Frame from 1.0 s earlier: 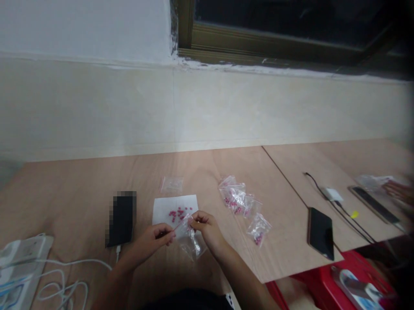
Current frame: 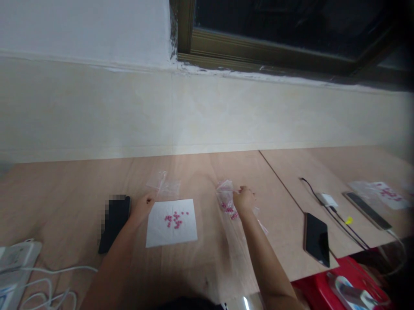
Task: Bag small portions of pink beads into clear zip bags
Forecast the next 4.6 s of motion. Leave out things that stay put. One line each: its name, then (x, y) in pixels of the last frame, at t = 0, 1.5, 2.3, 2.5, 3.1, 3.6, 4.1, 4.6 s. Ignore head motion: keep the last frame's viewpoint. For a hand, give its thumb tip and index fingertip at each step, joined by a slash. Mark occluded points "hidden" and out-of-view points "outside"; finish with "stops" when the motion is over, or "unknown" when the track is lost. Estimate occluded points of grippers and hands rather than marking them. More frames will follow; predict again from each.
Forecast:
clear zip bag for pink beads: hidden (175, 252) (172, 238) (175, 233) (181, 224) (183, 218) (181, 217) (179, 219)
left hand: (156, 199)/(157, 199) (176, 249)/(169, 257) (171, 245)/(178, 241) (167, 240)/(175, 233) (169, 219)/(171, 220) stops

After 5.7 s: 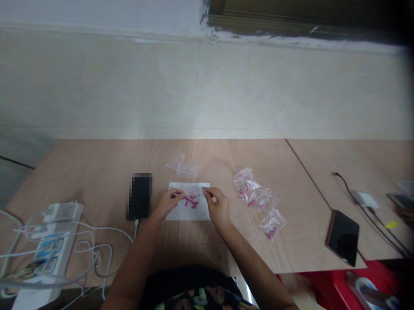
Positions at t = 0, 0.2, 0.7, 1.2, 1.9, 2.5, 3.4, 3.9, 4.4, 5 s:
clear zip bag for pink beads: (193, 196) (191, 198) (191, 196) (191, 197) (195, 191) (193, 210) (194, 222) (194, 226) (190, 194) (186, 169)
clear zip bag for pink beads: (261, 197) (261, 197) (261, 197) (261, 197) (261, 197) (261, 197) (261, 197) (261, 197) (255, 190) (274, 199)
left hand: (185, 195)/(185, 196) (186, 193)/(185, 196) (187, 195)/(185, 197) (187, 194)/(185, 197) (187, 193)/(186, 196) (189, 210)/(189, 213) (195, 215)/(192, 224) (186, 212)/(181, 221) unknown
right hand: (206, 192)/(201, 191) (202, 195)/(201, 188) (203, 194)/(199, 190) (205, 196)/(200, 192) (206, 192)/(206, 192) (202, 207)/(202, 204) (193, 214)/(198, 218) (198, 210)/(203, 214) (259, 189)/(266, 180) (282, 196)/(280, 195)

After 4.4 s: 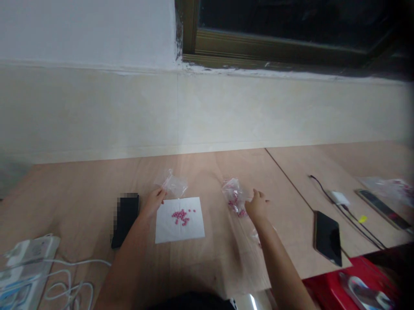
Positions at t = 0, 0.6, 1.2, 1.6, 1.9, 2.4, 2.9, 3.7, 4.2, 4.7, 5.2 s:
clear zip bag for pink beads: (178, 213) (174, 187) stops
clear zip bag for pink beads: (244, 201) (261, 208) (195, 235) (183, 240) (185, 239) (182, 234) (175, 228) (171, 229) (173, 227) (172, 224) (176, 241)
right hand: (247, 200)/(253, 190) (267, 205)/(266, 203) (197, 240)/(202, 243) (185, 242)/(190, 246) (194, 233)/(198, 238) (191, 233)/(189, 239) (188, 227)/(190, 219) (183, 228)/(186, 232) (184, 228)/(186, 232) (186, 226)/(187, 226) (191, 227)/(189, 215)

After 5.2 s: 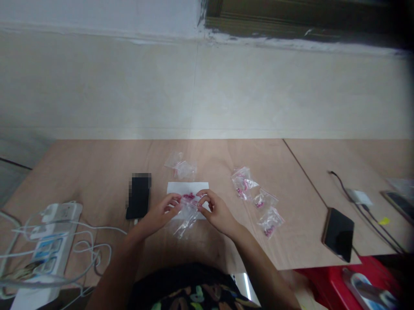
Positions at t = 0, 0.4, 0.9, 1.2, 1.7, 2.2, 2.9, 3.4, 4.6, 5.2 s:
clear zip bag for pink beads: (186, 218) (191, 213) (192, 219) (194, 215) (193, 215) (196, 222) (196, 217) (191, 207) (196, 222) (200, 216)
left hand: (179, 205)/(180, 202) (185, 204)/(186, 206) (187, 205)/(187, 210) (184, 205)/(183, 211) (183, 205)/(183, 210) (189, 209)/(188, 215) (184, 205)/(182, 212) (180, 204)/(178, 208) (194, 206)/(192, 215) (186, 206)/(184, 213)
right hand: (199, 207)/(198, 197) (198, 203)/(199, 204) (198, 203)/(198, 206) (201, 203)/(204, 207) (201, 201)/(201, 204) (197, 204)/(199, 207) (197, 203)/(198, 206) (199, 201)/(198, 205) (192, 204)/(194, 208) (204, 201)/(205, 208)

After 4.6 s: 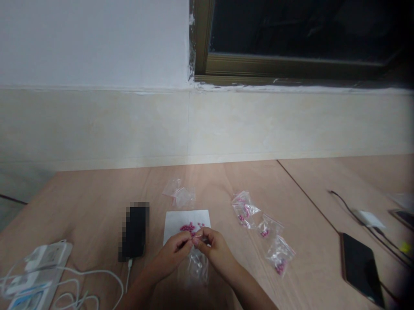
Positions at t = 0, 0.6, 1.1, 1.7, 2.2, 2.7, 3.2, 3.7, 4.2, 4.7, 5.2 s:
clear zip bag for pink beads: (197, 261) (202, 254) (177, 192) (179, 189) stops
clear zip bag for pink beads: (247, 213) (247, 213) (248, 208) (247, 209) (232, 234) (201, 245) (197, 247) (193, 254) (190, 248) (191, 243) (184, 244)
left hand: (196, 241)/(194, 252) (187, 241)/(185, 249) (172, 203)/(172, 209) (170, 208)/(171, 207) (192, 231)/(194, 235) (197, 245)/(195, 251) (195, 258)/(196, 265) (193, 256)/(191, 268) (187, 250)/(186, 251) (185, 246)/(195, 236) (184, 257)/(187, 233)
right hand: (193, 239)/(195, 243) (205, 234)/(207, 243) (232, 213)/(234, 208) (248, 218)/(255, 212) (237, 241)/(239, 234) (213, 249)/(209, 239) (196, 251)/(195, 256) (192, 250)/(196, 255) (197, 253)/(199, 256) (196, 250)/(194, 248) (196, 243)/(196, 245)

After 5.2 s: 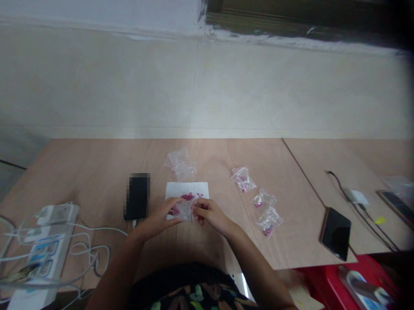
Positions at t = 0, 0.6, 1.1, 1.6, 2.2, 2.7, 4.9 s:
clear zip bag for pink beads: (183, 209) (178, 205) (180, 204) (182, 201) (194, 210) (193, 218) (177, 158)
left hand: (183, 220)/(185, 201) (175, 213)/(175, 198) (173, 210)/(174, 194) (172, 208)/(172, 196) (190, 199)/(189, 202) (191, 203)/(189, 210) (172, 170)/(168, 164)
right hand: (195, 209)/(194, 210) (188, 208)/(190, 210) (190, 207)/(191, 209) (194, 204)/(196, 203) (202, 202)/(201, 200) (195, 204)/(196, 207) (239, 177)/(238, 173)

